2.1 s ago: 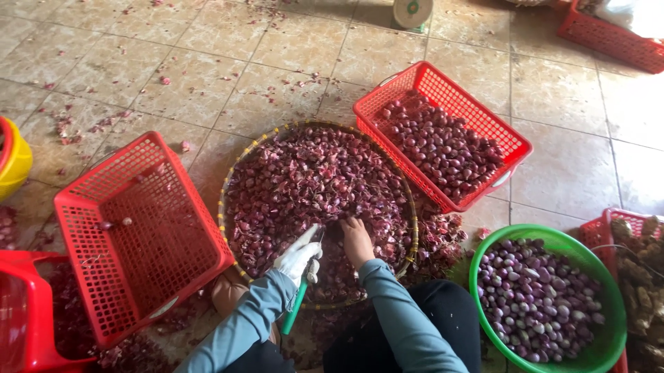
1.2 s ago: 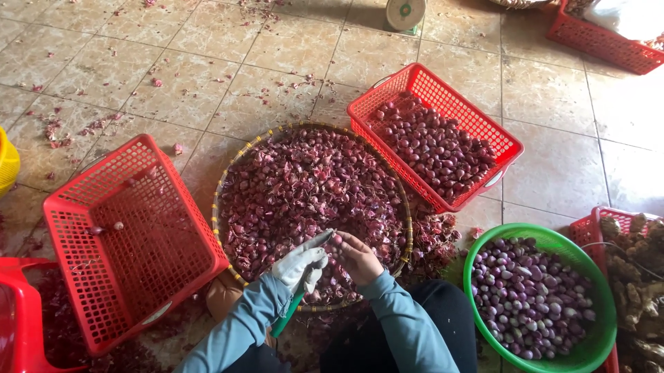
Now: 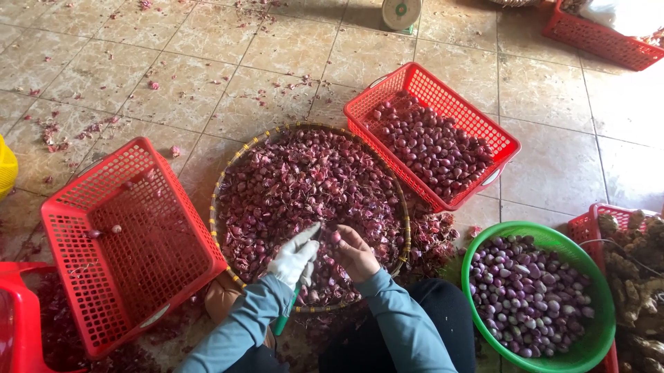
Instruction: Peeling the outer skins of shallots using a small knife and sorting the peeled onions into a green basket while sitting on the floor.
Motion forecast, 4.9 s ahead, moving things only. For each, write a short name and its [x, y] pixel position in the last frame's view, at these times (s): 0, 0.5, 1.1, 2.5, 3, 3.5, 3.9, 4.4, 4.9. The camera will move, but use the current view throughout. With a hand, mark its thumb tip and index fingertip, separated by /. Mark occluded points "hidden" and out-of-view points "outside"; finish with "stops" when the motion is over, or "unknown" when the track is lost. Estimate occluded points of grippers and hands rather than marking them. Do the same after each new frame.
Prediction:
left hand: [316, 243]/[316, 225] [320, 252]/[324, 232] [315, 245]/[317, 228] [319, 252]/[324, 232] [320, 253]/[324, 233] [306, 238]/[307, 222] [307, 242]/[306, 226] [299, 240]/[300, 226] [300, 237]/[301, 223]
right hand: [338, 241]/[337, 226] [330, 244]/[335, 230] [330, 244]/[339, 234] [335, 242]/[332, 232] [343, 226]/[340, 216] [399, 194]/[400, 181] [319, 210]/[332, 187] [315, 293]/[303, 272] [346, 202]/[341, 187]

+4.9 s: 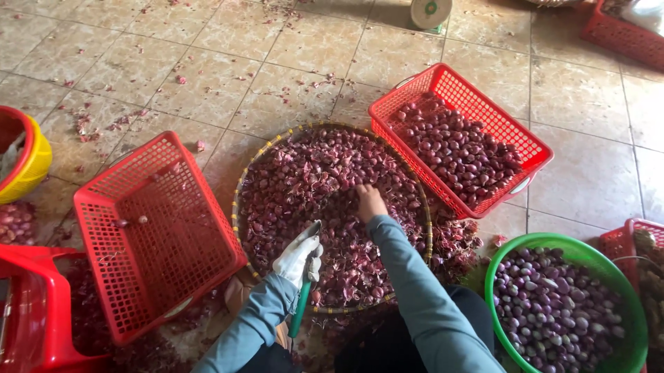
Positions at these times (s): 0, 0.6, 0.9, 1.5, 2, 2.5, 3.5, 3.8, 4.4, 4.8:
purple shallot: hidden hidden [329, 226] [348, 244] [349, 241] [346, 237] [346, 238] [343, 239] hidden hidden
left hand: [317, 238]/[317, 224] [316, 238]/[318, 225] [315, 240]/[317, 227] [334, 254]/[341, 238] [337, 258]/[342, 234] [330, 250]/[334, 228] [330, 251]/[336, 230] [327, 246]/[329, 226] [323, 243]/[323, 227] [321, 243]/[322, 228]
right hand: [360, 205]/[356, 189] [351, 244]/[346, 240] [330, 236]/[325, 225] [349, 249]/[349, 236] [347, 246]/[347, 236] [347, 245]/[346, 230] [349, 243]/[351, 228] [345, 245]/[347, 230] [357, 218]/[349, 204] [355, 207]/[357, 202]

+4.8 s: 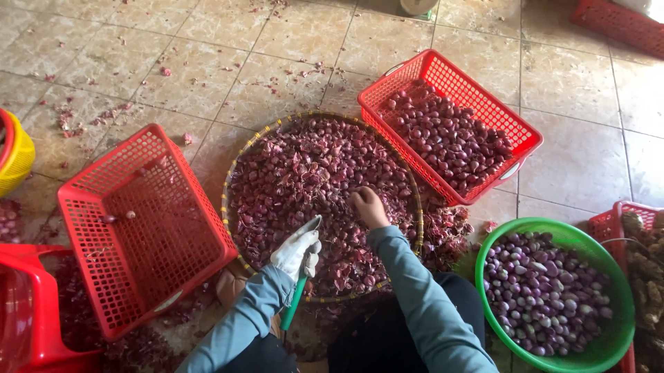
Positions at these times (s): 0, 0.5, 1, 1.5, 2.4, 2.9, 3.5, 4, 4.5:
small knife with green handle: [304, 274] [300, 273] [301, 275] [302, 276] [291, 269] [283, 260] [283, 259] [302, 280] [305, 281]
left hand: [316, 233]/[317, 218] [311, 231]/[312, 218] [311, 234]/[315, 221] [312, 234]/[315, 221] [294, 222]/[296, 212] [270, 219]/[273, 208] [273, 218]/[275, 208] [319, 241]/[324, 224] [326, 246]/[328, 224]
right hand: [350, 197]/[352, 192] [360, 189]/[364, 189] [359, 186]/[360, 175] [346, 235]/[350, 233] [319, 217]/[317, 214] [321, 217]/[319, 213] [297, 230]/[295, 221] [336, 231]/[336, 217] [344, 232]/[341, 224]

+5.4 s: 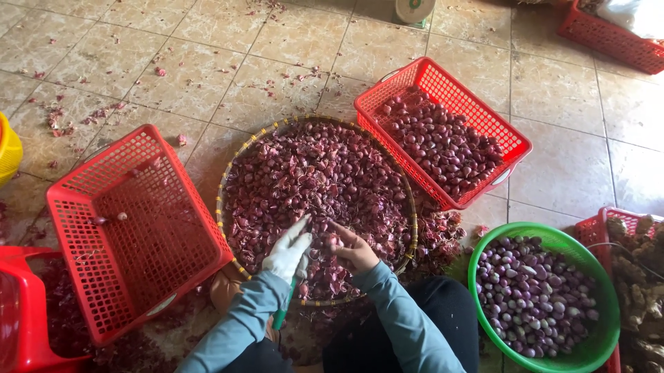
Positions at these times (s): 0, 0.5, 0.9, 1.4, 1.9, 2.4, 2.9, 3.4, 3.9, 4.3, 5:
purple shallot: hidden hidden hidden [323, 211] [340, 234] [344, 220] hidden hidden hidden hidden hidden
left hand: [311, 235]/[309, 216] [308, 234]/[305, 220] [303, 230]/[300, 219] [304, 230]/[300, 219] [323, 249]/[327, 224] [307, 238]/[309, 218] [299, 233]/[301, 218] stops
right hand: [328, 247]/[329, 223] [339, 232]/[339, 224] [430, 169]/[415, 169] [322, 225]/[321, 217] [344, 236]/[342, 224] [340, 224]/[332, 220] [325, 225]/[330, 214] [368, 217]/[367, 218] [364, 223]/[366, 215] [371, 239]/[356, 233] [369, 224]/[366, 216]

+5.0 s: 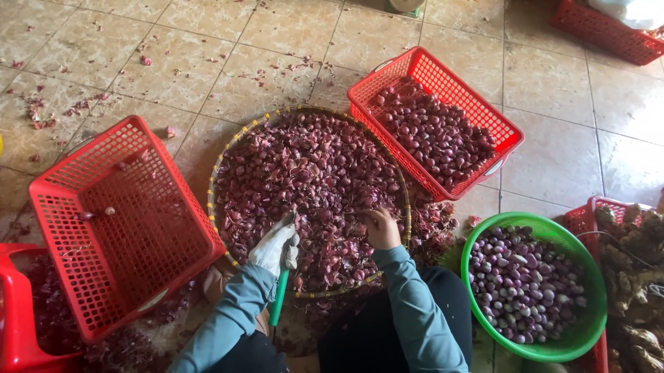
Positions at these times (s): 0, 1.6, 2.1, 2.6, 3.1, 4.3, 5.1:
small knife with green handle: [285, 268] [283, 268] [273, 264] [277, 263] [282, 277] [302, 271] [301, 278]
small pale purple shallot: hidden hidden hidden [316, 242] [319, 233] [328, 229] [331, 226]
left hand: [292, 226]/[293, 214] [286, 223]/[287, 210] [274, 216]/[279, 211] [277, 218]/[278, 205] [304, 237]/[300, 216] [324, 240]/[325, 223] [327, 244]/[327, 220]
right hand: [363, 219]/[360, 211] [332, 242]/[326, 215] [343, 212]/[341, 193] [315, 252]/[312, 251] [313, 244]/[316, 235] [331, 232]/[333, 228] [334, 231]/[335, 220]

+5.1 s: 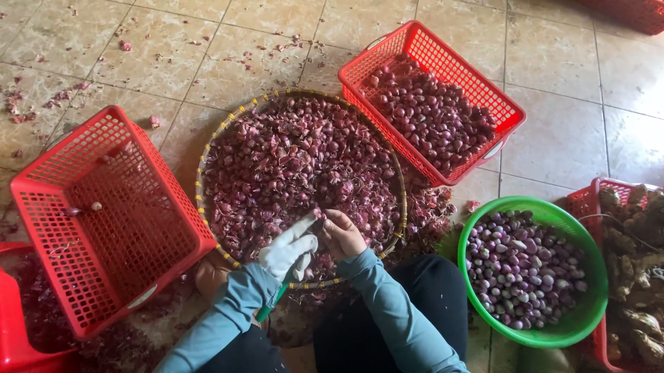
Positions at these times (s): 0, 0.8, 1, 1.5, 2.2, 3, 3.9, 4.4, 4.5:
small pale purple shallot: [323, 217] [322, 217] [321, 216] [322, 217] [321, 215] [322, 217] [326, 215] [427, 196] hidden
left hand: [316, 237]/[316, 212] [305, 228]/[309, 216] [306, 229]/[306, 215] [304, 228]/[304, 217] [315, 237]/[317, 216] [303, 228]/[307, 218] [296, 222]/[296, 213] stops
right hand: [325, 222]/[326, 211] [325, 221]/[326, 208] [325, 220]/[325, 207] [326, 220]/[324, 205] [324, 221]/[323, 210] [324, 221]/[325, 210] [331, 215]/[329, 203] [428, 190]/[426, 177] [429, 191]/[426, 180]

